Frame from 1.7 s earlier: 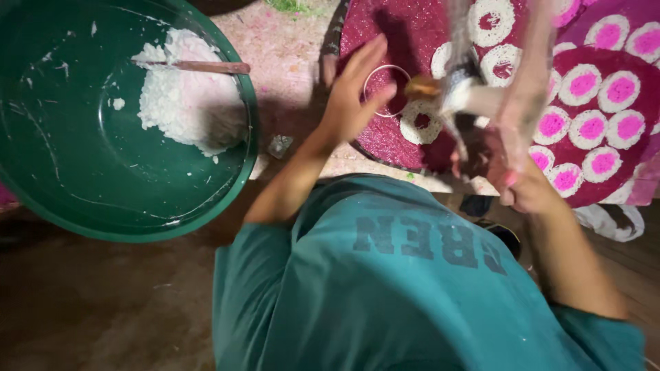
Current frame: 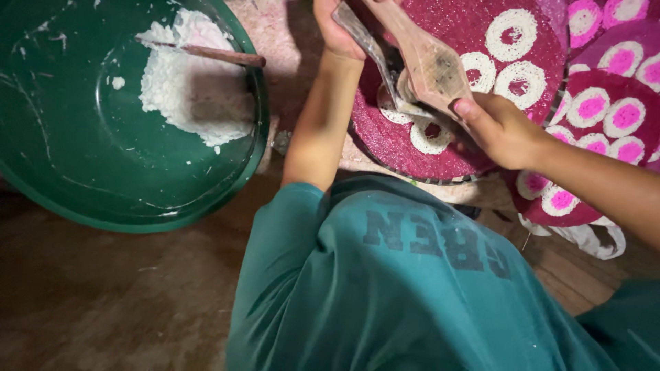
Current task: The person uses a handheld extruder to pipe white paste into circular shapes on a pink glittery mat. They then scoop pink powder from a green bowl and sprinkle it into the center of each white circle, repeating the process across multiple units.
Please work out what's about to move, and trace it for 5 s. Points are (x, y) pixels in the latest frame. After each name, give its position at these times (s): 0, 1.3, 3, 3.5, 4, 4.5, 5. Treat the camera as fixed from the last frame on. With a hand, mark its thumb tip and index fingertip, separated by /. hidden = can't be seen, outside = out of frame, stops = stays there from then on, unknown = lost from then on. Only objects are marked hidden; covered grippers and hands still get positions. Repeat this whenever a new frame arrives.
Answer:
wooden hand extruder with brass nozzle: (423, 72) (592, 124) (430, 78) (415, 62) (487, 39) (568, 58) (607, 78)
thin plastic ring mold: (398, 101) (398, 101) (398, 101) (398, 101) (398, 101) (436, 106) (469, 39)
left hand: outside/(367, 1) (350, 52)/(346, 8) outside/(360, 17) unknown
right hand: (462, 103)/(454, 125) (650, 193)/(545, 150) (474, 91)/(473, 124) (449, 83)/(452, 107) (530, 67)/(526, 86) (615, 105)/(542, 107) (644, 131)/(578, 110)

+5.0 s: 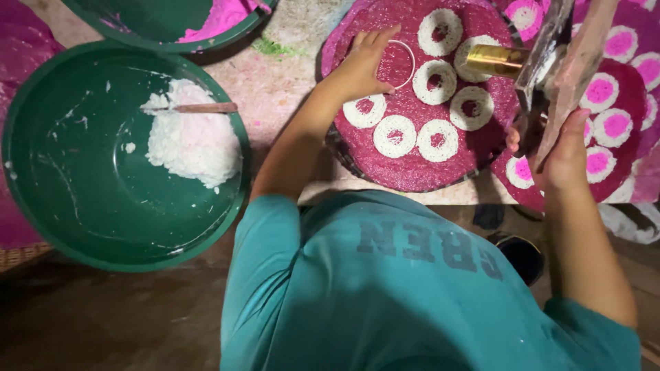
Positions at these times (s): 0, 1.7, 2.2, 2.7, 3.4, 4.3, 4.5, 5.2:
wooden hand extruder with brass nozzle: (547, 72) (405, 52) (466, 30) (506, 70) (554, 104) (548, 110) stops
left hand: (393, 91)/(398, 25) outside/(343, 13) (385, 16)/(392, 10) (391, 100)/(391, 93) (399, 88)/(408, 86) (398, 72)/(408, 68) (390, 89)/(410, 76) (404, 89)/(397, 21)
right hand: (592, 114)/(533, 105) (439, 55)/(447, 77) (497, 43)/(502, 72) (540, 101)/(492, 109) (569, 142)/(523, 141) (561, 146)/(515, 145) (561, 146)/(516, 144) (559, 144)/(520, 139)

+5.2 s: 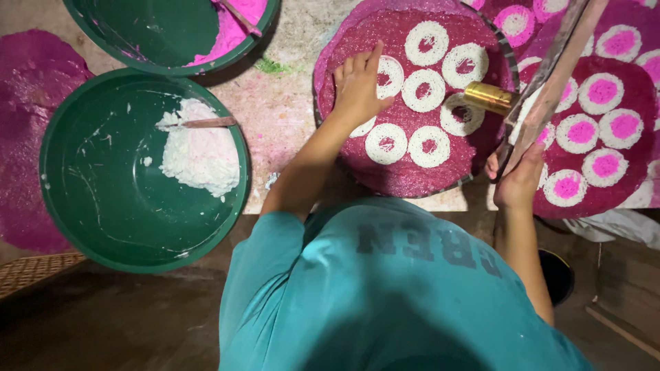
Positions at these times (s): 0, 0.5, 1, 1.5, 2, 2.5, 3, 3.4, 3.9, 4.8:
wooden hand extruder with brass nozzle: (531, 108) (547, 97) (383, 240) (280, 246) (230, 161) (166, 200) (149, 227) (128, 236) (101, 255) (26, 195)
thin plastic ring mold: (381, 75) (385, 23) (340, 32) stops
wooden spatula: (203, 123) (203, 123) (203, 123) (203, 123) (203, 123) (203, 123) (203, 123) (203, 123) (224, 89) (190, 88)
white piped paste circle: (386, 77) (386, 77) (386, 77) (386, 77) (386, 77) (318, 88) (305, 77) hidden hidden hidden
left hand: (393, 100)/(380, 39) (402, 59)/outside (405, 263)/(436, 239) (253, 235)/(266, 207) (244, 205)/(261, 195) (198, 230)/(207, 215) (181, 245)/(185, 219) (159, 253)/(153, 228) (92, 238)/(25, 260) (33, 186)/outside
right hand: (546, 143)/(509, 141) (550, 140)/(512, 141) (444, 247)/(448, 195) (418, 260)/(412, 233) (257, 89)/(221, 52) (333, 80)/(330, 75) (328, 62)/(322, 60) (323, 75)/(319, 67) (209, 167)/(173, 159) (135, 161)/(107, 151)

